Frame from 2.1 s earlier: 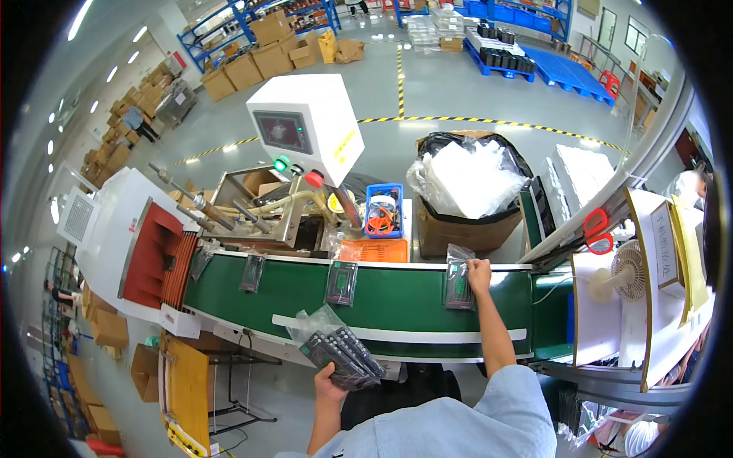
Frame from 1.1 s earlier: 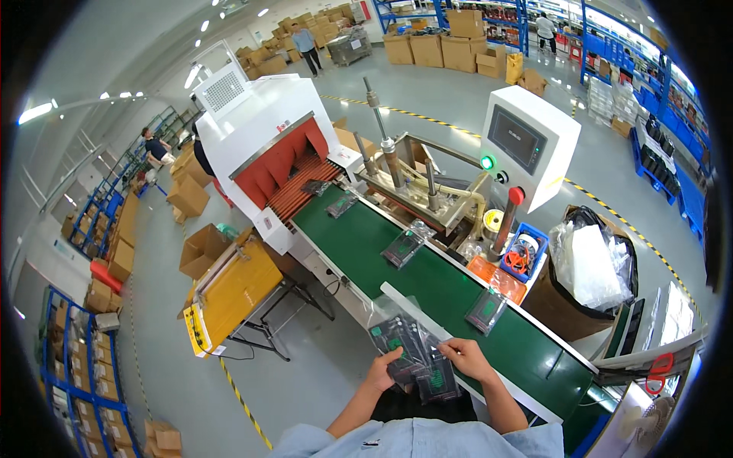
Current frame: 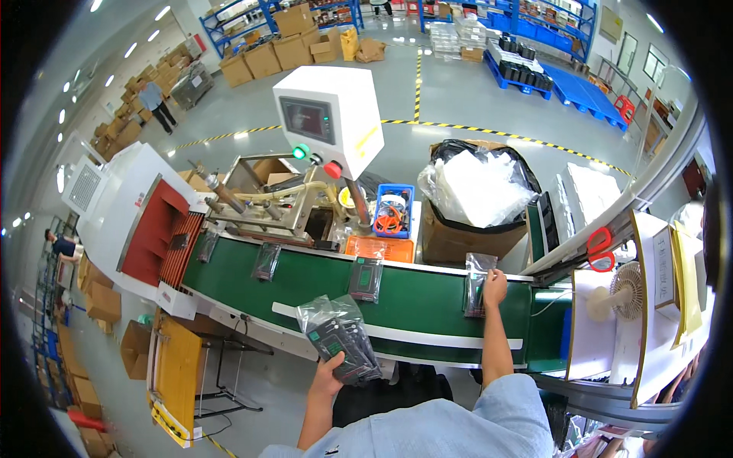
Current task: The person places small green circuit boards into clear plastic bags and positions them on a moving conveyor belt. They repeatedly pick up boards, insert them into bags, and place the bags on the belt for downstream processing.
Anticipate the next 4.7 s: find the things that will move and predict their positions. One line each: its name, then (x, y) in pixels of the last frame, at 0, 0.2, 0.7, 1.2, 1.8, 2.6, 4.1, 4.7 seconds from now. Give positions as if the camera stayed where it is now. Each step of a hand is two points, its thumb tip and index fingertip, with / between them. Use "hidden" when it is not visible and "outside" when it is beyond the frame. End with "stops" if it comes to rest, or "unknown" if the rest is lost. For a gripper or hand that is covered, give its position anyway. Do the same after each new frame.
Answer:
stack of bagged boards: (341, 341) (343, 341) (334, 356) (311, 360) (300, 335) (345, 338) hidden hidden
board in clear plastic bag: (478, 287) (478, 282) (394, 289) stops
board in clear plastic bag: hidden hidden hidden (317, 380) (502, 307) (480, 284) (439, 288) (439, 288)
board in clear plastic bag: hidden hidden hidden hidden hidden hidden (407, 352) (532, 296)
left hand: (340, 354)/(345, 343) (347, 356)/(351, 341) (340, 367)/(342, 354) (308, 366)/(314, 354) (299, 345)/(311, 330) (348, 356)/(354, 337) (396, 369)/(399, 355) (389, 377)/(393, 372)
right hand: (490, 271)/(493, 272) (467, 273)/(476, 272) (347, 337)/(345, 338) (335, 350)/(335, 352) (513, 279)/(512, 281) (489, 273)/(492, 277) (426, 337)/(423, 334) (542, 272)/(542, 271)

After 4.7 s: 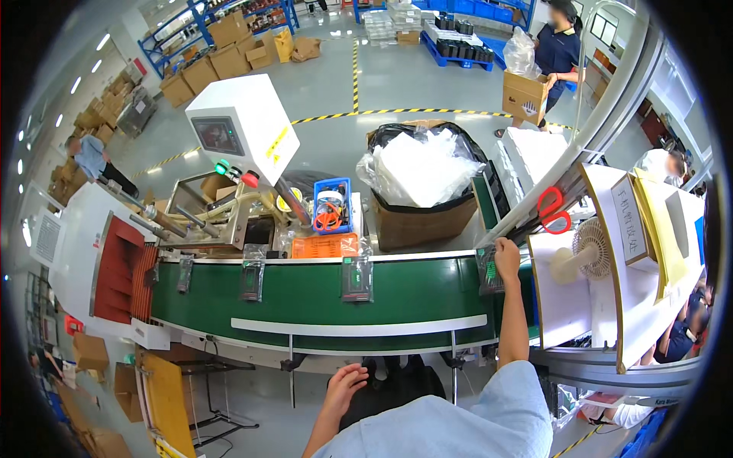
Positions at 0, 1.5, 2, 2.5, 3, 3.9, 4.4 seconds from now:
stack of bagged boards: hidden hidden (555, 389) (547, 390) (539, 398) (530, 424) (497, 436)
board in clear plastic bag: (490, 269) (425, 263) stops
left hand: (355, 373)/(359, 367) (356, 419)/(360, 414) (478, 417)/(483, 404) (554, 378)/(545, 369) (546, 389)/(540, 368) (525, 429)/(531, 391) (478, 434)/(477, 410)
right hand: (498, 242)/(499, 242) (437, 403)/(441, 403) (490, 427)/(492, 421) (551, 405)/(545, 396) (544, 411)/(544, 401) (532, 439)/(531, 420) (512, 457)/(507, 422)

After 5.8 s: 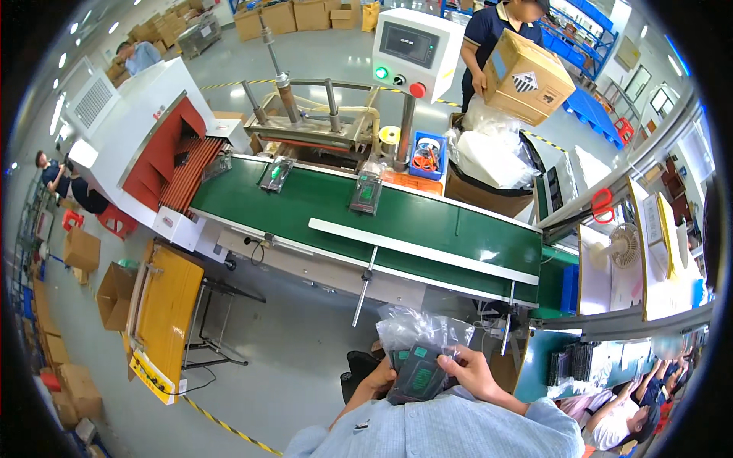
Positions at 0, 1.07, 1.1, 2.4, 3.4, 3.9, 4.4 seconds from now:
board in clear plastic bag: (366, 191) (366, 191) (366, 191) (366, 191) (246, 174) (426, 230) (379, 210)
board in clear plastic bag: hidden (394, 210) (389, 209) (286, 169) stops
right hand: (440, 362)/(441, 352) (405, 196)/(407, 200) (401, 195)/(404, 198) (316, 251)/(319, 251) (235, 162)/(236, 160) (435, 198)/(435, 202) (387, 186)/(392, 191)

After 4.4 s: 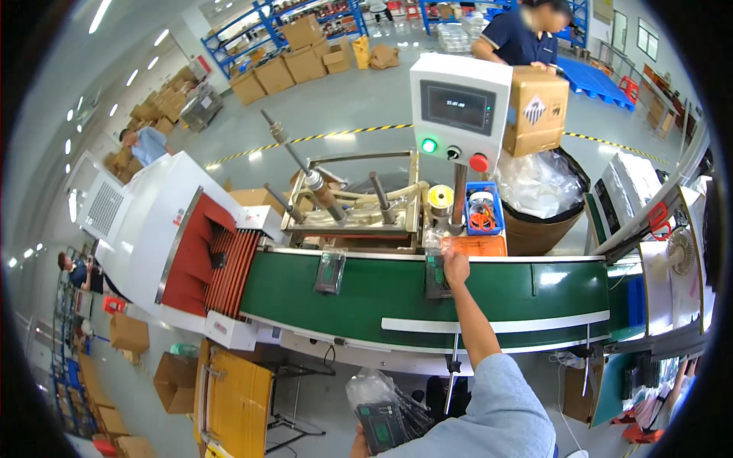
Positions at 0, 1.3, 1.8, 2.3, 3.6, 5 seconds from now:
stack of bagged boards: hidden hidden (403, 408) (396, 430) (468, 405) (441, 388)
board in clear plastic bag: (439, 273) (364, 269) stops
board in clear plastic bag: hidden (493, 279) (479, 280) (446, 272) stops
board in clear plastic bag: hidden hidden hidden hidden (579, 392) (490, 278)
right hand: (446, 254)/(452, 257) (499, 249)/(498, 253) (482, 254)/(492, 248) (389, 420)/(397, 414) (516, 341)/(513, 341) (468, 275)/(469, 275)

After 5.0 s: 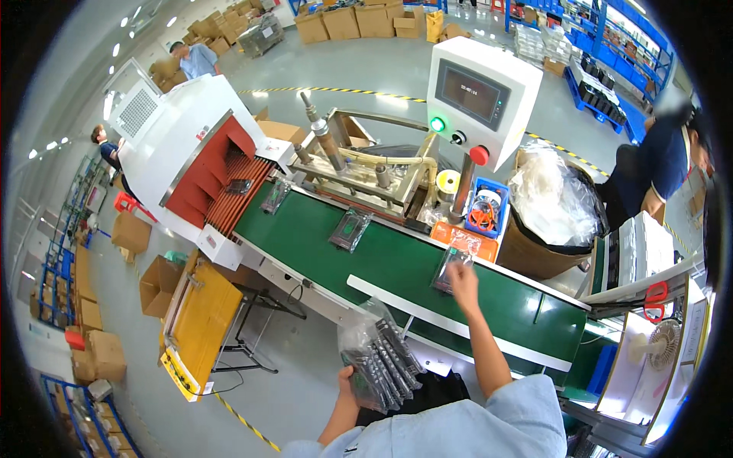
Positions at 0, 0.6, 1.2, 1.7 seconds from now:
stack of bagged boards: (380, 362) (392, 365) (384, 343) (373, 366)
board in clear plastic bag: (450, 270) (488, 283) stops
board in clear plastic bag: hidden (432, 338) (520, 310) (483, 281)
left hand: (347, 369)/(367, 354) (375, 368)/(395, 352) (353, 343)/(374, 330) (343, 364)/(363, 351)
right hand: (449, 266)/(452, 267) (444, 326)/(441, 330) (540, 292)/(536, 296) (499, 265)/(500, 267)

